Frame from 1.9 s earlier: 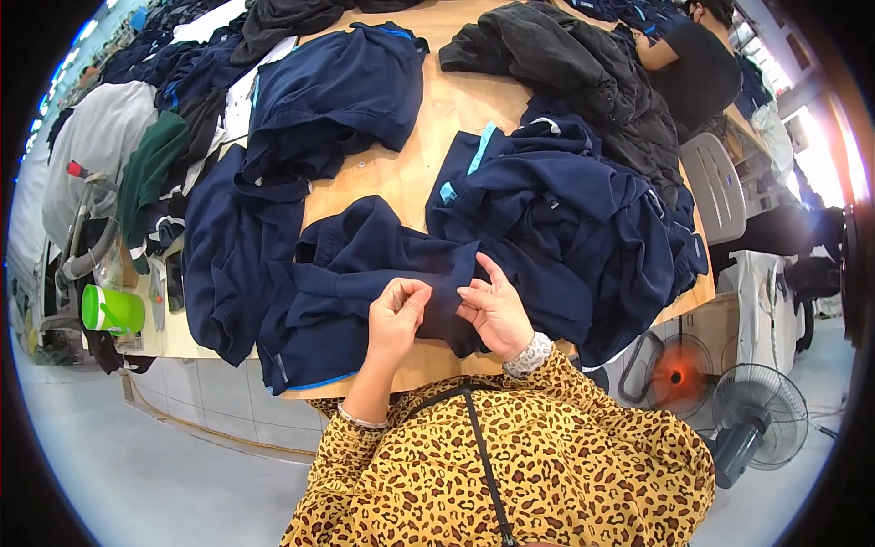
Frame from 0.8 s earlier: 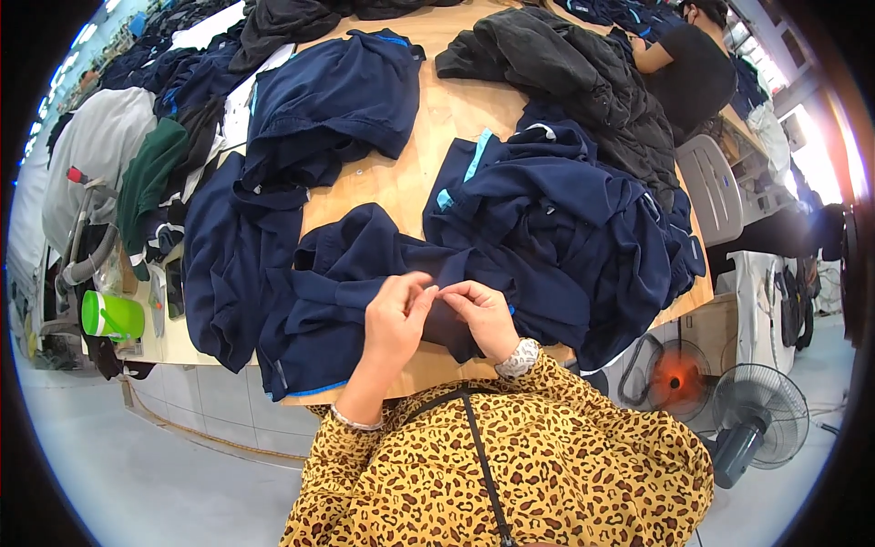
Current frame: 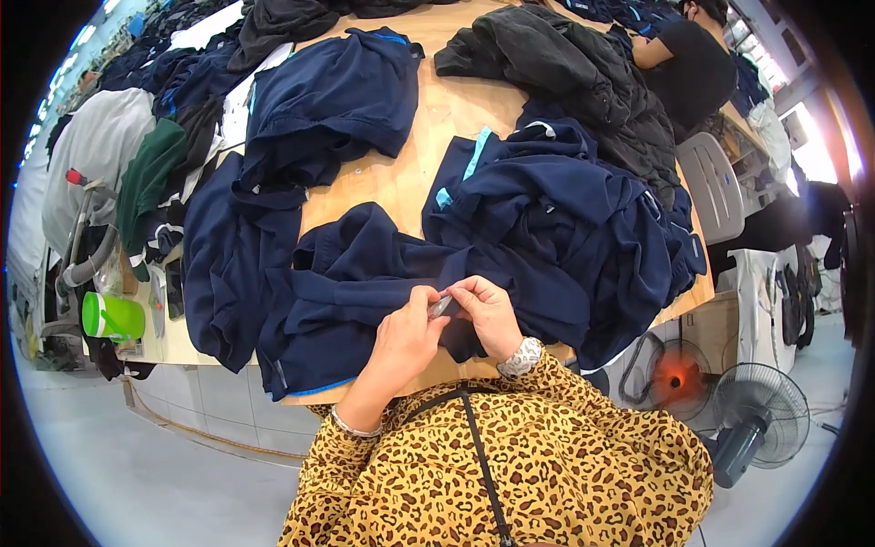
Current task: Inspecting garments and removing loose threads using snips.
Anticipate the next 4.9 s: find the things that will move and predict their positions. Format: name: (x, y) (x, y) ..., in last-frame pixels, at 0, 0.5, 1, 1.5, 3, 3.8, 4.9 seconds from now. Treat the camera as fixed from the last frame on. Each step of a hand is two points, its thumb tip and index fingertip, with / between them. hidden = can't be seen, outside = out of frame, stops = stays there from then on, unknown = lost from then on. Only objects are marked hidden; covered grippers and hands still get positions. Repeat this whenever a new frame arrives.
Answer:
navy shorts with bright blue trim: (383, 293) (382, 293) (381, 292) (382, 292) (392, 278) (420, 277) (400, 288)
small metal thread snips: (439, 308) (435, 311) (432, 308) (439, 305) hidden (389, 285) (392, 361)
left hand: (443, 317)/(432, 299) (441, 321)/(428, 303) (438, 319)/(423, 302) (444, 315)/(431, 299) (452, 310)/(455, 285) (407, 265)/(407, 243) (405, 340)/(386, 324)
right hand: (455, 287)/(449, 292) (459, 286)/(452, 284) (457, 287)/(451, 284) (459, 286)/(452, 287) (418, 346)/(417, 344) (441, 342)/(451, 332) (473, 297)/(466, 282)

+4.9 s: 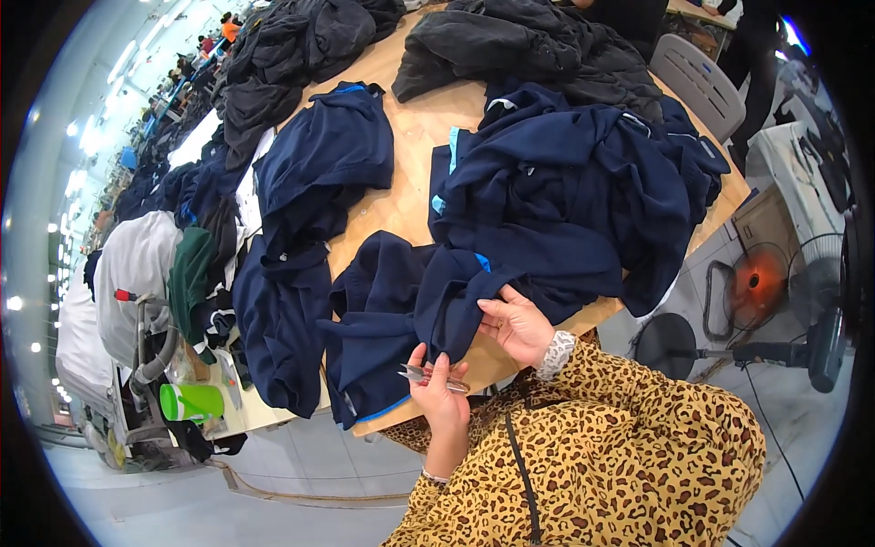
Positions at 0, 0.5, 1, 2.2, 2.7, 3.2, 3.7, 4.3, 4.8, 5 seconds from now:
small metal thread snips: (433, 379) (436, 365) (439, 349) (455, 338) (467, 332) (449, 338) (444, 346) stops
left hand: (439, 355)/(420, 345) (453, 336)/(451, 332) (447, 326)/(453, 329) (463, 347)/(446, 330) (473, 342)/(458, 328) (476, 338)/(446, 305) (468, 355)/(441, 313) (471, 339)/(459, 313) (470, 336)/(464, 326) (465, 341)/(461, 331)
right hand: (488, 294)/(479, 282) (479, 315)/(476, 285) (479, 318)/(487, 287) (481, 309)/(476, 311) (482, 316)/(478, 314) (495, 312)/(495, 303) (487, 312)/(485, 317) (507, 295)/(500, 296) (495, 308)/(492, 303) (491, 316)/(488, 307)

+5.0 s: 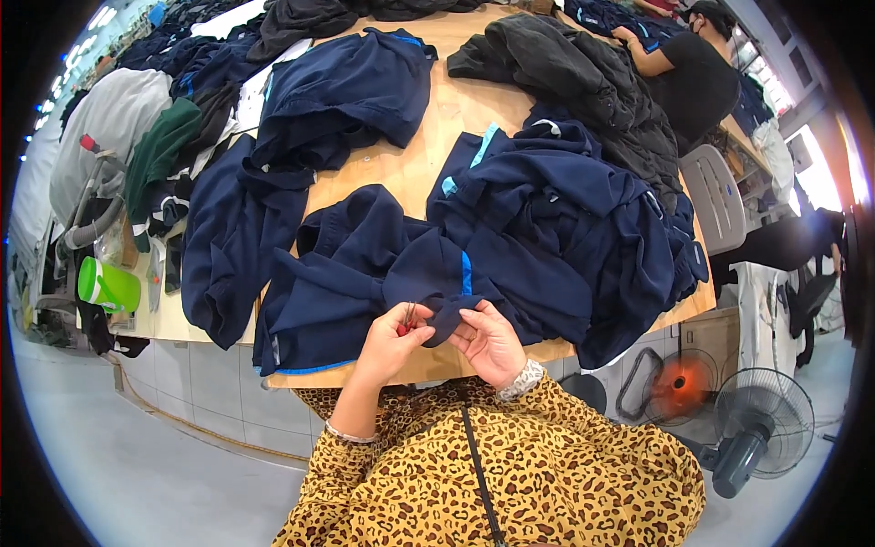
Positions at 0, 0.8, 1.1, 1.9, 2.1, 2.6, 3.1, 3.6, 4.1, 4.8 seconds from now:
small metal thread snips: (407, 320) (403, 313) (424, 322) (437, 324) (429, 319) (433, 322) (439, 325) (440, 325) (439, 323) (405, 342)
left hand: (431, 327)/(430, 316) (429, 313)/(427, 310) (437, 341)/(422, 303) (444, 335)/(432, 318) (438, 331)/(426, 315) (441, 335)/(428, 315) (447, 340)/(428, 314) (446, 339)/(431, 314) (446, 336)/(430, 312) (437, 344)/(413, 312)
right hand: (468, 312)/(467, 303) (461, 316)/(474, 290) (465, 312)/(471, 288) (464, 316)/(473, 291) (464, 315)/(473, 290) (466, 315)/(475, 290) (467, 314)/(477, 288) (467, 315)/(476, 290) (465, 315)/(474, 289) (451, 324)/(446, 301)

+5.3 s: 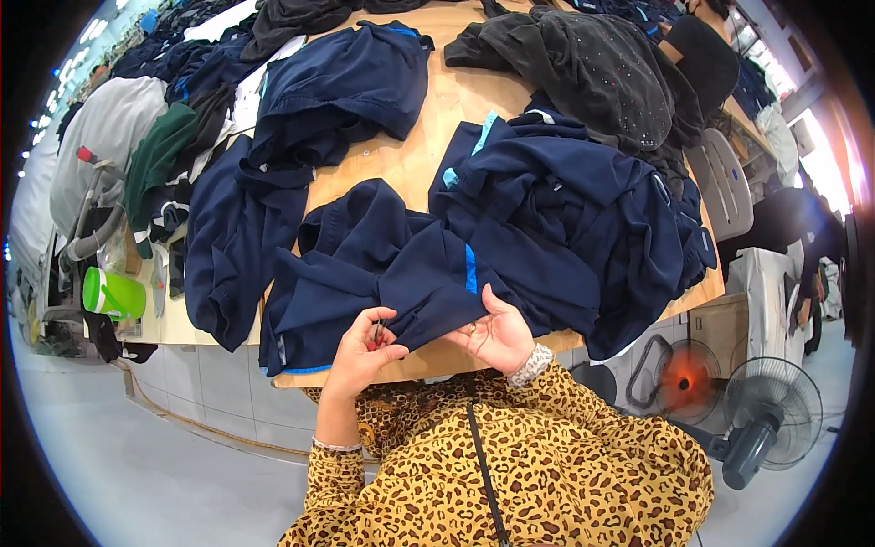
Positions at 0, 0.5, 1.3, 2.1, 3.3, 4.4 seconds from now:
navy shorts with bright blue trim: (386, 273) (383, 274) (383, 273) (384, 285) (384, 296) (384, 294)
small metal thread snips: (379, 332) (391, 330) hidden (392, 320) (330, 359) hidden
left hand: (408, 351)/(393, 313) (418, 341)/(408, 325) (434, 334)/(418, 317) (407, 312)/(412, 321) (330, 337)/(328, 331) (461, 305)/(461, 295)

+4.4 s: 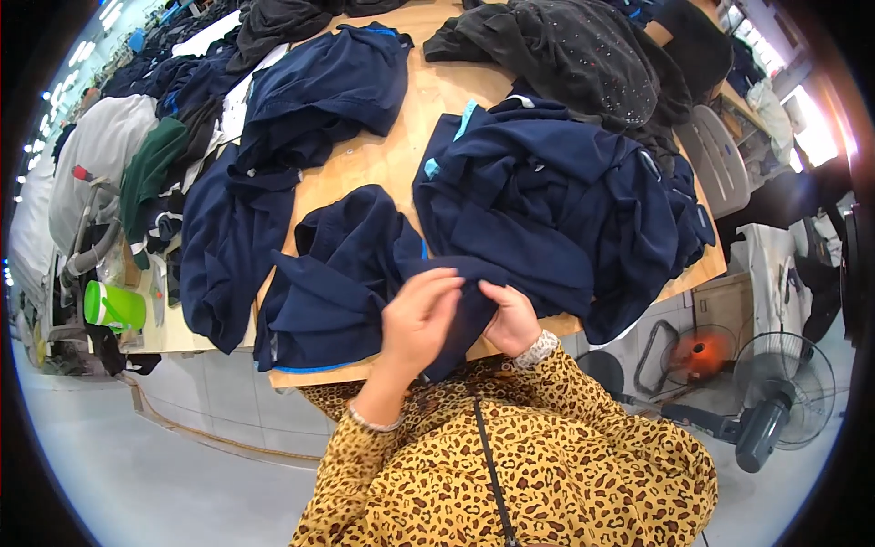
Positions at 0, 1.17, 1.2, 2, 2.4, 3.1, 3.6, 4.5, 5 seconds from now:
navy shorts with bright blue trim: (376, 290) (395, 282) (396, 283) (419, 292) (423, 297) (427, 319) stops
left hand: (454, 297)/(454, 286) (412, 381)/(418, 376) (414, 380)/(417, 376) (376, 243)/(370, 233) (273, 236)/(277, 232) (368, 320)/(361, 317) (423, 313)/(424, 300) (440, 298)/(445, 283) (474, 314)/(471, 290)
right hand: (484, 283)/(466, 274) (552, 270)/(536, 247) (552, 272)/(537, 255) (476, 217)/(452, 182) (416, 242)/(368, 228) (493, 321)/(484, 294) (475, 295)/(482, 300) (478, 318)/(473, 291) (491, 304)/(481, 299)

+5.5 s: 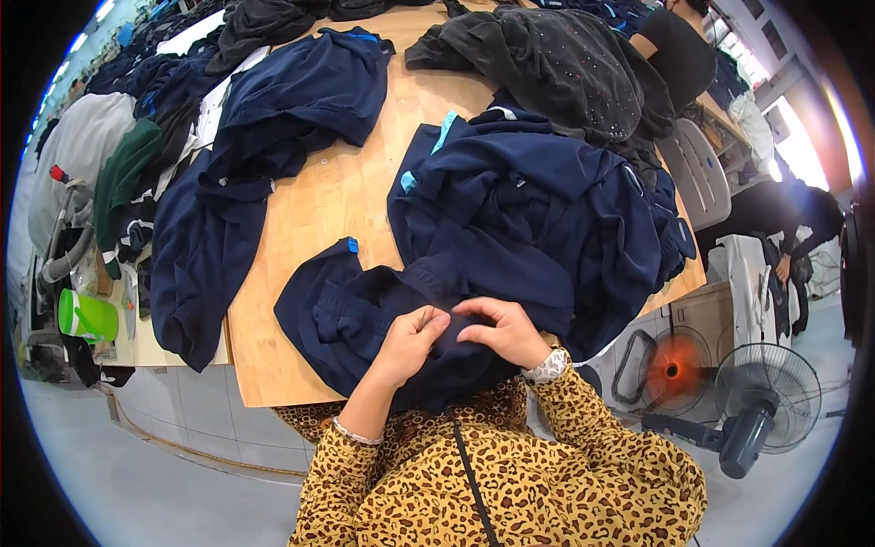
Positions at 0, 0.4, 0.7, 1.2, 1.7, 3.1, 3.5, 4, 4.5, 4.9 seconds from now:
small metal thread snips: hidden hidden hidden hidden hidden (437, 322) (436, 320) (445, 322) (410, 305) (415, 304)
left hand: (447, 319)/(452, 327) (446, 318)/(450, 329) (448, 319)/(452, 332) (443, 315)/(446, 331) (442, 311)/(443, 329) (423, 327)/(426, 310) (424, 327)/(427, 309) (433, 329)/(436, 310) (408, 328)/(411, 294) (431, 329)/(427, 314)
right hand: (462, 325)/(461, 316) (463, 313)/(459, 323) (467, 311)/(463, 319) (470, 321)/(471, 316) (476, 319)/(482, 319) (464, 309)/(464, 315) (466, 305)/(466, 311) (466, 301)/(467, 309) (542, 306)/(542, 319) (531, 395)/(528, 379)

